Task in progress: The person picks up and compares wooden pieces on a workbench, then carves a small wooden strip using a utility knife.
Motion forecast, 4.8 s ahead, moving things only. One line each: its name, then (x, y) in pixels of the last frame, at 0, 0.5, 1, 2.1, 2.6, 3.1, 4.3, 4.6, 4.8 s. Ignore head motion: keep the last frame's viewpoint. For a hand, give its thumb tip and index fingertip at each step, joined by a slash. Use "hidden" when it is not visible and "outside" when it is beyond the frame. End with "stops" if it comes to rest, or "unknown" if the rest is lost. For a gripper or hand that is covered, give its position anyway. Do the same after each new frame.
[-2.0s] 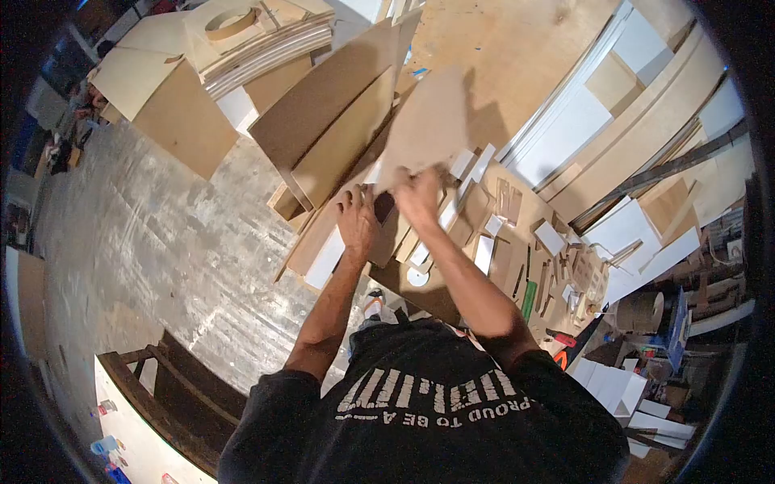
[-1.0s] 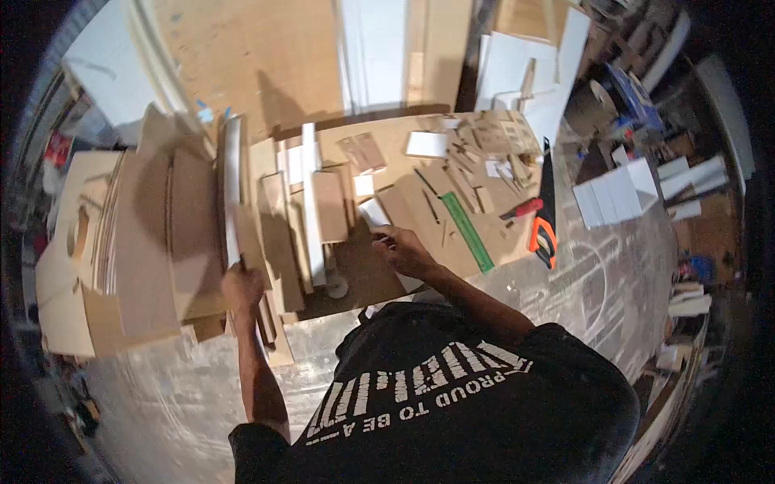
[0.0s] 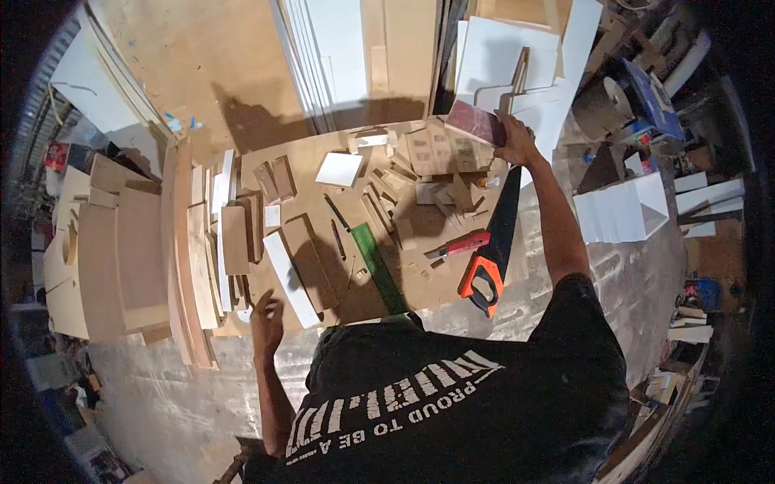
wooden sanding board with maroon sandpaper: (475, 125) (445, 145) (453, 145) stops
pale wooden strip with angled tip: hidden hidden hidden (216, 272) (266, 297) (313, 306) (396, 247) (406, 244) (408, 244)
left hand: (280, 303)/(273, 289) (286, 347)/(276, 339) (224, 296)/(214, 290) (217, 304)/(214, 294) (255, 322)/(262, 307) (302, 320)/(313, 308) (394, 287)/(397, 277) (402, 284)/(405, 270) (408, 284)/(406, 272)
right hand: (493, 151)/(497, 110) (473, 147)/(460, 121) (387, 247)/(395, 213) (228, 292)/(230, 266) (268, 278)/(278, 254) (332, 275)/(329, 269) (391, 254)/(391, 240) (401, 262)/(400, 250) (403, 260)/(399, 250)

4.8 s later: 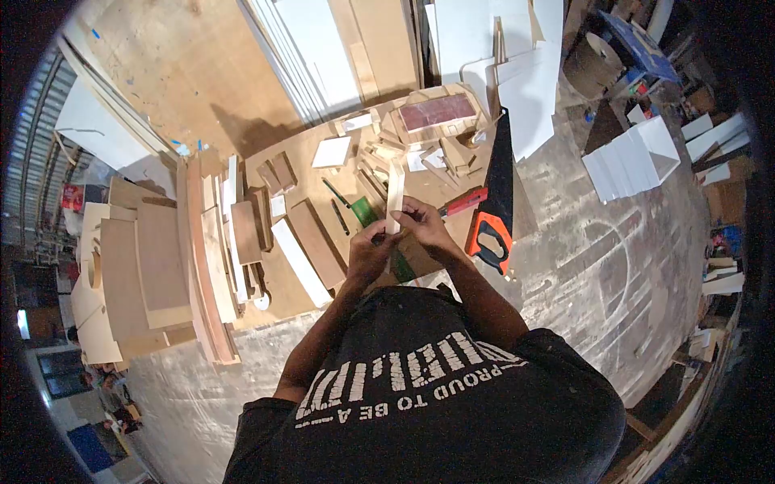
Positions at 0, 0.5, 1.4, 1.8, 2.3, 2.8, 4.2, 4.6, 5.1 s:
pale wooden strip with angled tip: (395, 197) (374, 201) (329, 228) (343, 232) (333, 242) (326, 220) (322, 215) stops
white-faced plank: (300, 263) (300, 263) (300, 263) (301, 261) (293, 255) stops
brown rectangular plank: (317, 246) (317, 246) (317, 246) (317, 246) (311, 243) (304, 237) (304, 237) (294, 238) (294, 240)
short brown wooden block: (246, 232) (246, 232) (246, 232) (246, 232) (246, 232) (246, 232) (238, 228) (211, 240) (212, 245)
left hand: (400, 235)/(397, 224) (381, 241)/(373, 235) (334, 248)/(335, 251) (301, 258)/(287, 258) (300, 258)/(278, 249) (309, 267)/(284, 254) (246, 254)/(224, 244) (223, 264)/(204, 259) (298, 261)/(287, 250)
right hand: (394, 215)/(389, 207) (374, 216)/(375, 212) (344, 261)/(345, 250) (348, 262)/(349, 252) (340, 268)/(341, 259) (327, 248)/(320, 231) (292, 256)/(297, 222) (292, 243)/(300, 226) (290, 262)/(296, 227)

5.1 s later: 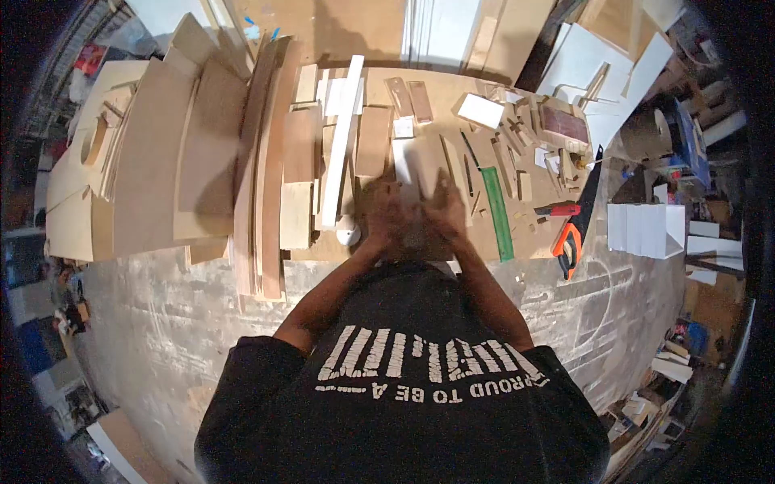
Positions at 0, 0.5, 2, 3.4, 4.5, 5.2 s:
brown rectangular plank: (431, 181) (471, 195) (501, 226) (446, 210) (451, 199) (451, 199)
small white disc: (348, 232) (350, 233) (413, 198) (388, 199) stops
left hand: (413, 204)/(401, 186) (370, 238)/(353, 225) (431, 208)/(418, 189) (409, 208)/(390, 184) (505, 218)/(503, 217) (521, 222)/(518, 214)
right hand: (422, 203)/(443, 170) (468, 228)/(486, 197) (508, 252)/(517, 224) (445, 221)/(459, 189) (503, 224)/(502, 220) (515, 220)/(511, 218)

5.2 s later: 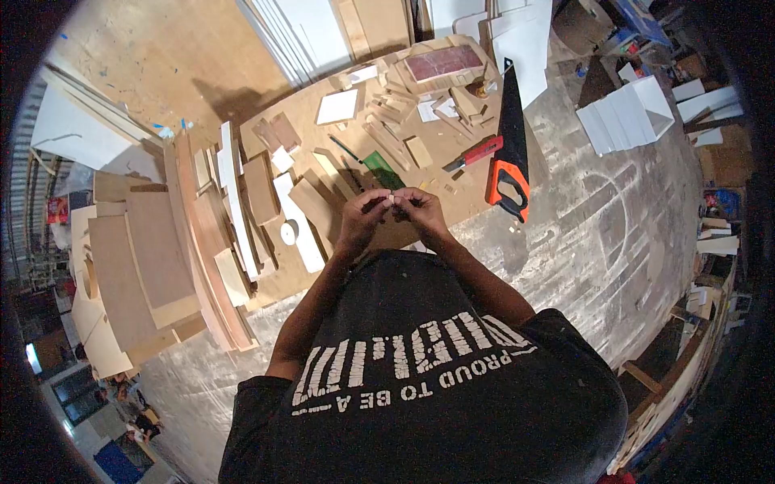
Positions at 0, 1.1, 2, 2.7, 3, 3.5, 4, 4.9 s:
small thin wooden strip: hidden hidden (379, 128) (384, 130) (405, 131) (417, 141) (407, 135) (383, 146)
left hand: (391, 201)/(390, 193) (381, 210)/(379, 215) (322, 225)/(317, 232) (314, 224)/(320, 225) (351, 196)/(358, 199) (400, 154)/(384, 156) (390, 160)/(371, 153) (380, 171)/(361, 161)
right hand: (396, 198)/(394, 198) (386, 209)/(389, 218) (395, 155)/(399, 148) (400, 141)/(402, 131) (421, 138)/(419, 136) (436, 154)/(433, 151) (430, 144)/(423, 141) (405, 139)/(400, 136)

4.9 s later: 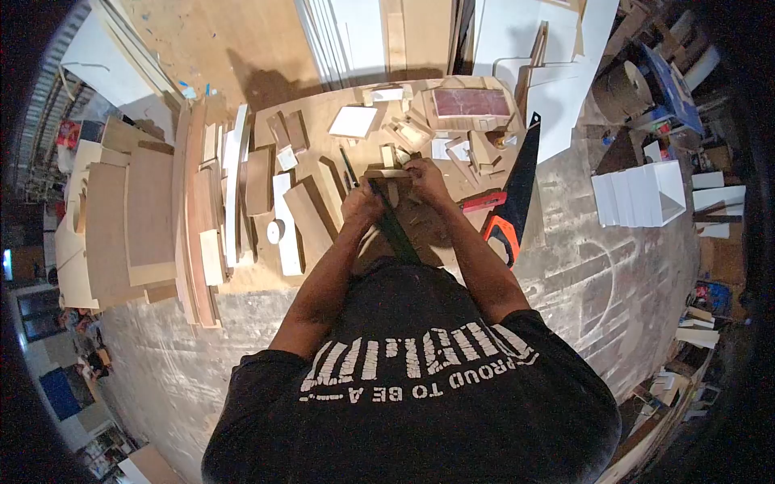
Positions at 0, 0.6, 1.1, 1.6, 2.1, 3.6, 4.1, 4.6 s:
left hand: (377, 197)/(362, 182) (379, 197)/(357, 179) (369, 207)/(345, 190) (347, 221)/(330, 211) (315, 226)/(303, 216) (347, 207)/(344, 199) (328, 221)/(329, 212) (326, 225)/(329, 216)
right hand: (410, 172)/(406, 167) (410, 170)/(405, 165) (423, 160)/(428, 154) (393, 149)/(419, 153) (395, 140)/(404, 144) (399, 158)/(408, 157) (389, 142)/(386, 139) (385, 142)/(382, 139)

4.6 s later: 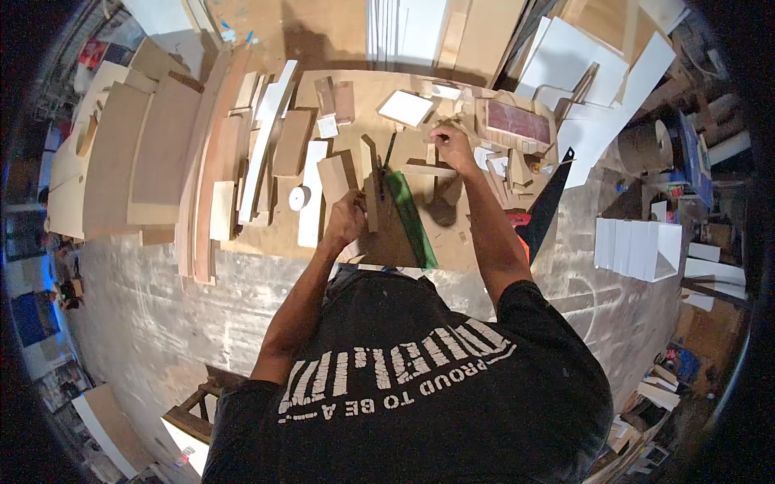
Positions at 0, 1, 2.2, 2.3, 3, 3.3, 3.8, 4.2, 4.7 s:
left hand: (359, 205)/(364, 197) (375, 195)/(374, 189) (333, 183)/(334, 178) (332, 183)/(333, 178) (349, 200)/(355, 196) (371, 229)/(379, 217) (381, 214)/(382, 201) (409, 190)/(407, 172) (398, 180)/(399, 168)
right hand: (434, 137)/(431, 133) (423, 177)/(427, 159) (427, 201)/(438, 199) (430, 202)/(441, 200) (410, 233)/(415, 239) (378, 227)/(377, 231) (426, 224)/(435, 221) (442, 232)/(449, 228) (458, 237)/(464, 232)

